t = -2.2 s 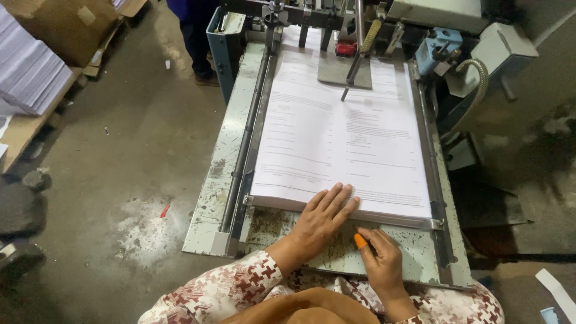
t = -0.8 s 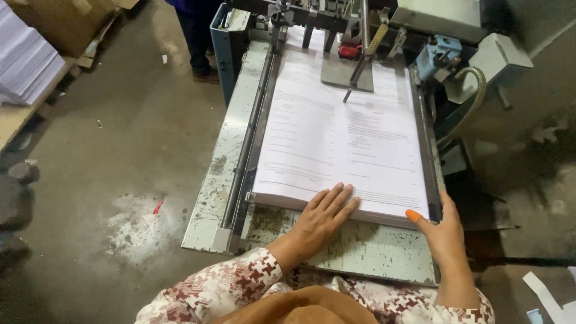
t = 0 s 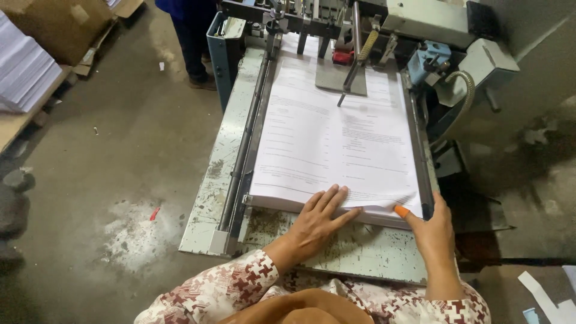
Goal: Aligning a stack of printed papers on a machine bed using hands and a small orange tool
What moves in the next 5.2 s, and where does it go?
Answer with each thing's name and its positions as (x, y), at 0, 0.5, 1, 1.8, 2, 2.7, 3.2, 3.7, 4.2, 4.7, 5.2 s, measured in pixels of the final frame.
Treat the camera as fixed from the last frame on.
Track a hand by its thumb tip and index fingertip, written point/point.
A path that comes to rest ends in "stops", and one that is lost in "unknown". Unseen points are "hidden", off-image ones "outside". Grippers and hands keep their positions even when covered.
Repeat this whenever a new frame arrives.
stack of printed white sheets: (337, 133) (338, 135) (338, 136) (345, 137) (348, 136) (352, 133) (353, 132) (355, 131) (352, 133) stops
left hand: (336, 225)/(358, 211) (310, 224)/(353, 204) (336, 226)/(353, 205) (335, 227)/(354, 206) (339, 220)/(356, 205) (344, 212)/(356, 203) (339, 214)/(359, 201) (342, 212)/(360, 201) stops
right hand: (394, 204)/(436, 192) (368, 237)/(370, 224) (335, 249)/(336, 242) (286, 272)/(288, 244) (287, 274)/(282, 243) (287, 273)/(283, 239) (291, 275)/(287, 238) (294, 271)/(289, 238) (296, 271)/(289, 238) (294, 263)/(290, 238) (292, 265)/(288, 239)

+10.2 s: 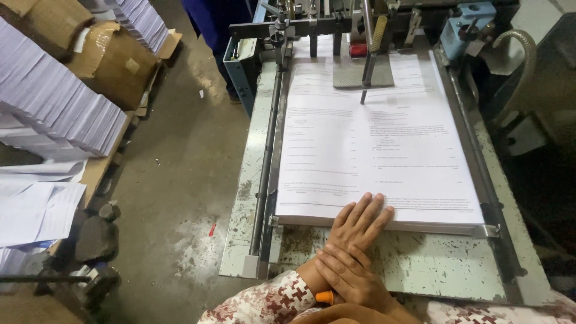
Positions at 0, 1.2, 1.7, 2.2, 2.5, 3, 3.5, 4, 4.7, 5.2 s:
left hand: (378, 226)/(391, 206) (374, 223)/(392, 207) (376, 224)/(390, 206) (374, 227)/(391, 207) (382, 226)/(391, 208) (364, 236)/(388, 209) (350, 237)/(388, 209) (348, 237)/(388, 209) (364, 238)/(390, 210) (376, 243)/(401, 221)
right hand: (324, 287)/(315, 261) (322, 291)/(316, 261) (324, 290)/(315, 260) (321, 292)/(316, 261) (324, 292)/(316, 263) (395, 236)/(401, 209) (456, 213)/(497, 184) (459, 209)/(492, 185) (448, 211)/(493, 189) (445, 203)/(496, 191)

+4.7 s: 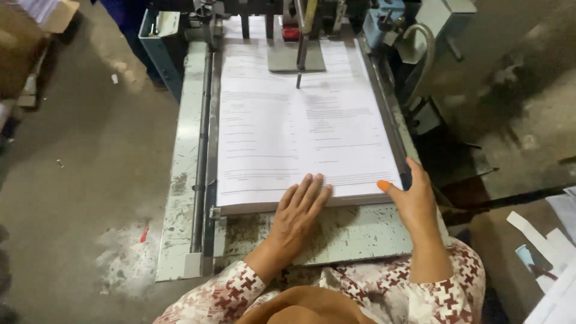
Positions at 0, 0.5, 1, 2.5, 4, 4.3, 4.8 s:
left hand: (308, 217)/(329, 188) (319, 220)/(340, 196) (320, 219)/(339, 199) (315, 213)/(330, 192) stops
right hand: (377, 183)/(410, 161) (375, 177)/(412, 162) (375, 173)/(412, 162) (332, 217)/(328, 205) stops

